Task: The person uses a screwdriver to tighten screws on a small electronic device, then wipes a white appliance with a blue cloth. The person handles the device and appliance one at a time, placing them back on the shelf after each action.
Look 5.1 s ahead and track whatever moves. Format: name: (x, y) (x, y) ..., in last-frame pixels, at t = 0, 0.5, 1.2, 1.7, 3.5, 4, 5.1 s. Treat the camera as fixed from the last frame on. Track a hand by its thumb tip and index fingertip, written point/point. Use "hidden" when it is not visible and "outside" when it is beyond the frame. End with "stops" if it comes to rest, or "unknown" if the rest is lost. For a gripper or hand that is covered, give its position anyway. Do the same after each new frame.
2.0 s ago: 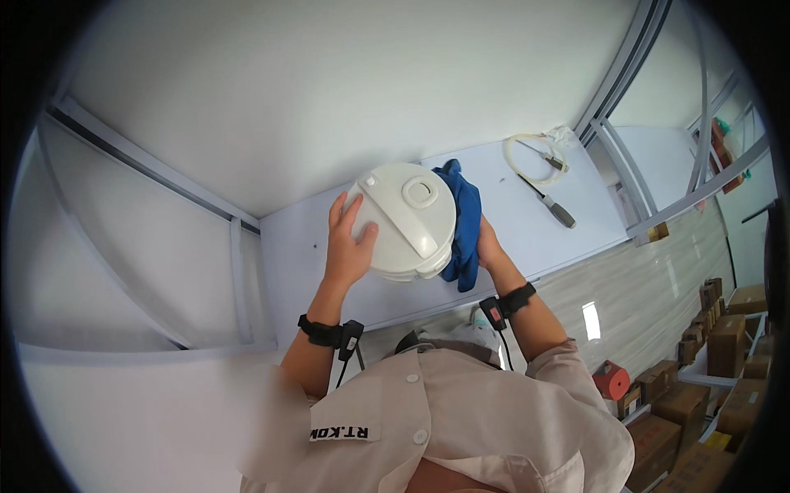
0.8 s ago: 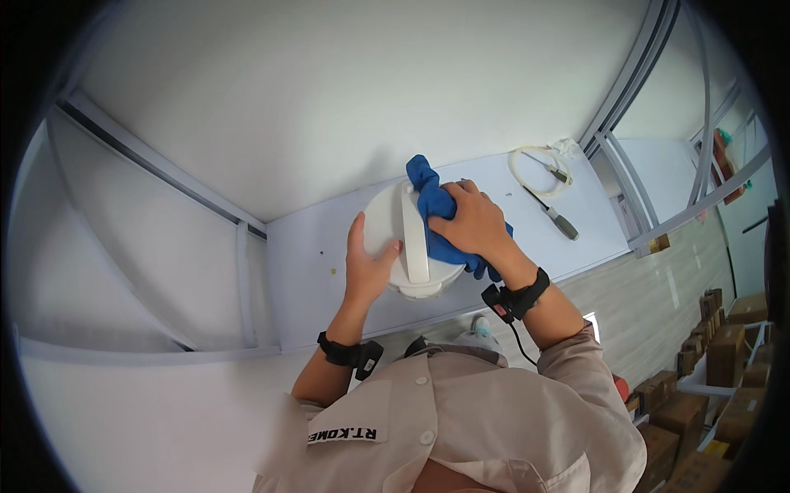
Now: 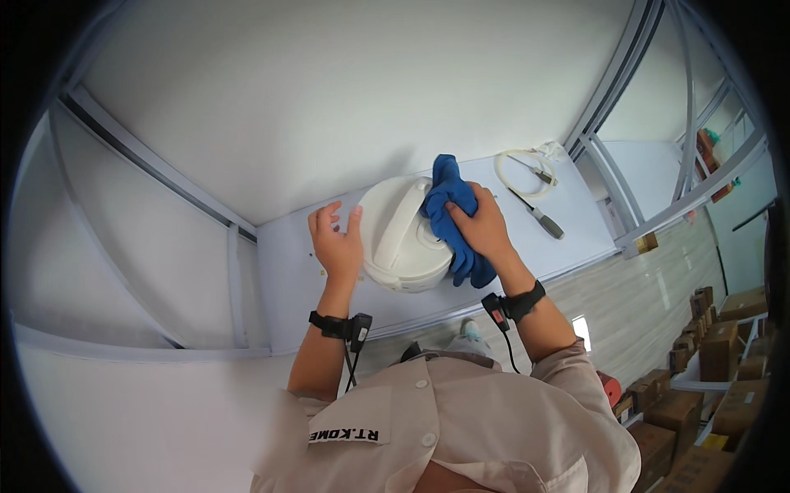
white rice cooker: (405, 234) (410, 232) (407, 235) (409, 235) (428, 252) (423, 251) (419, 237)
blue cloth: (454, 222) (391, 227) (444, 197) (456, 270) (457, 220) (438, 208) (469, 278)
left hand: (359, 212)/(341, 204) (408, 260)/(388, 230) (402, 258)/(382, 229) (385, 255)/(374, 222) (417, 259)/(388, 215) (434, 269)/(381, 217) (402, 260)/(382, 230)
right hand: (450, 206)/(460, 187) (387, 253)/(378, 217) (442, 179)/(444, 169) (467, 231)/(458, 230) (451, 230)/(451, 200) (430, 216)/(417, 202) (477, 254)/(473, 248)

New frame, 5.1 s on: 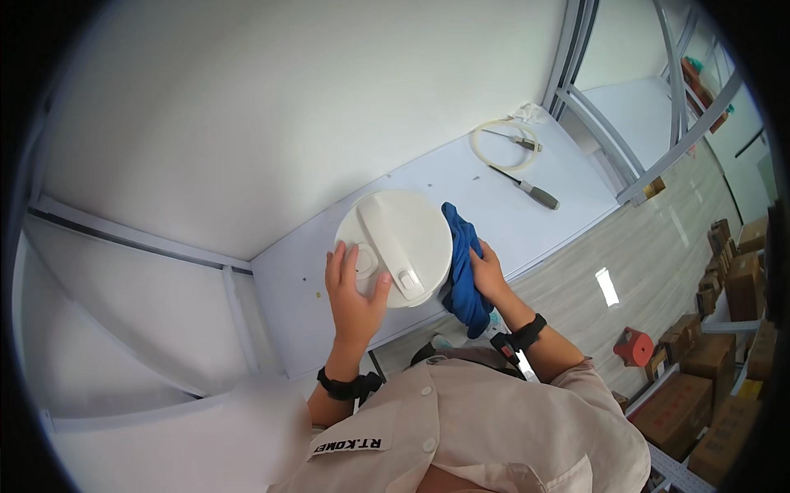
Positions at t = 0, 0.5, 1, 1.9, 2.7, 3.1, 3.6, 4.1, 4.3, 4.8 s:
white rice cooker: (394, 248) (388, 246) (385, 246) (379, 248) (378, 255) stops
blue cloth: (464, 271) (458, 243) (460, 259) (452, 222) (477, 239) (476, 240) (529, 159) (548, 171) (555, 176) (555, 176)
left hand: (381, 276)/(355, 250) (368, 272)/(355, 245) (370, 271)/(355, 244) (405, 271)/(379, 242) (387, 280)/(371, 261) (381, 285)/(368, 264) (379, 286)/(365, 266) (381, 286)/(365, 266) (381, 286)/(365, 267) (378, 292)/(364, 270)
right hand: (467, 245)/(463, 239) (449, 218)/(441, 210) (457, 230)/(452, 228) (431, 189)/(434, 186) (458, 246)/(456, 219) (477, 263)/(465, 220) (543, 172)/(541, 137) (549, 174)/(552, 148) (515, 185)/(516, 162) (475, 189)/(478, 173)

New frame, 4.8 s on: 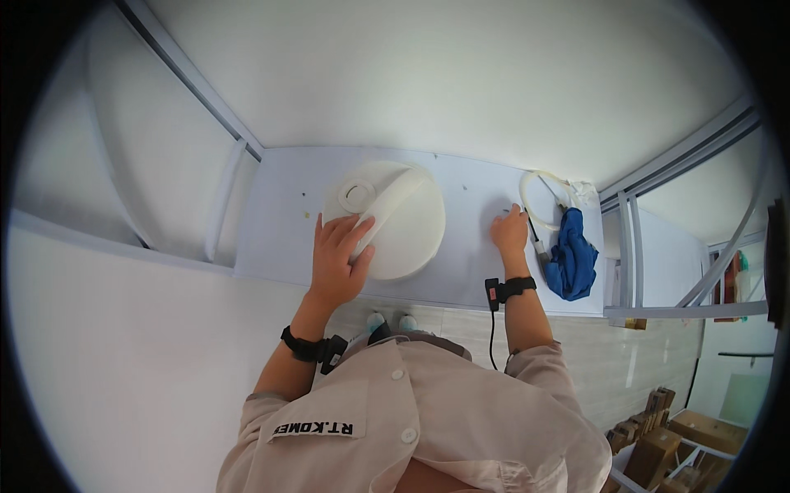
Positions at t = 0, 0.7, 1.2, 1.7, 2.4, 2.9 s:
left hand: (369, 249)/(371, 222) (361, 254)/(366, 228) (364, 253)/(366, 228) (377, 270)/(330, 214) (377, 284)/(332, 215) (377, 288)/(319, 209)
right hand: (500, 218)/(511, 208) (414, 188)/(411, 183) (446, 213)/(445, 203) (382, 263)/(378, 239) (348, 248)/(366, 210) (356, 232)/(367, 211)

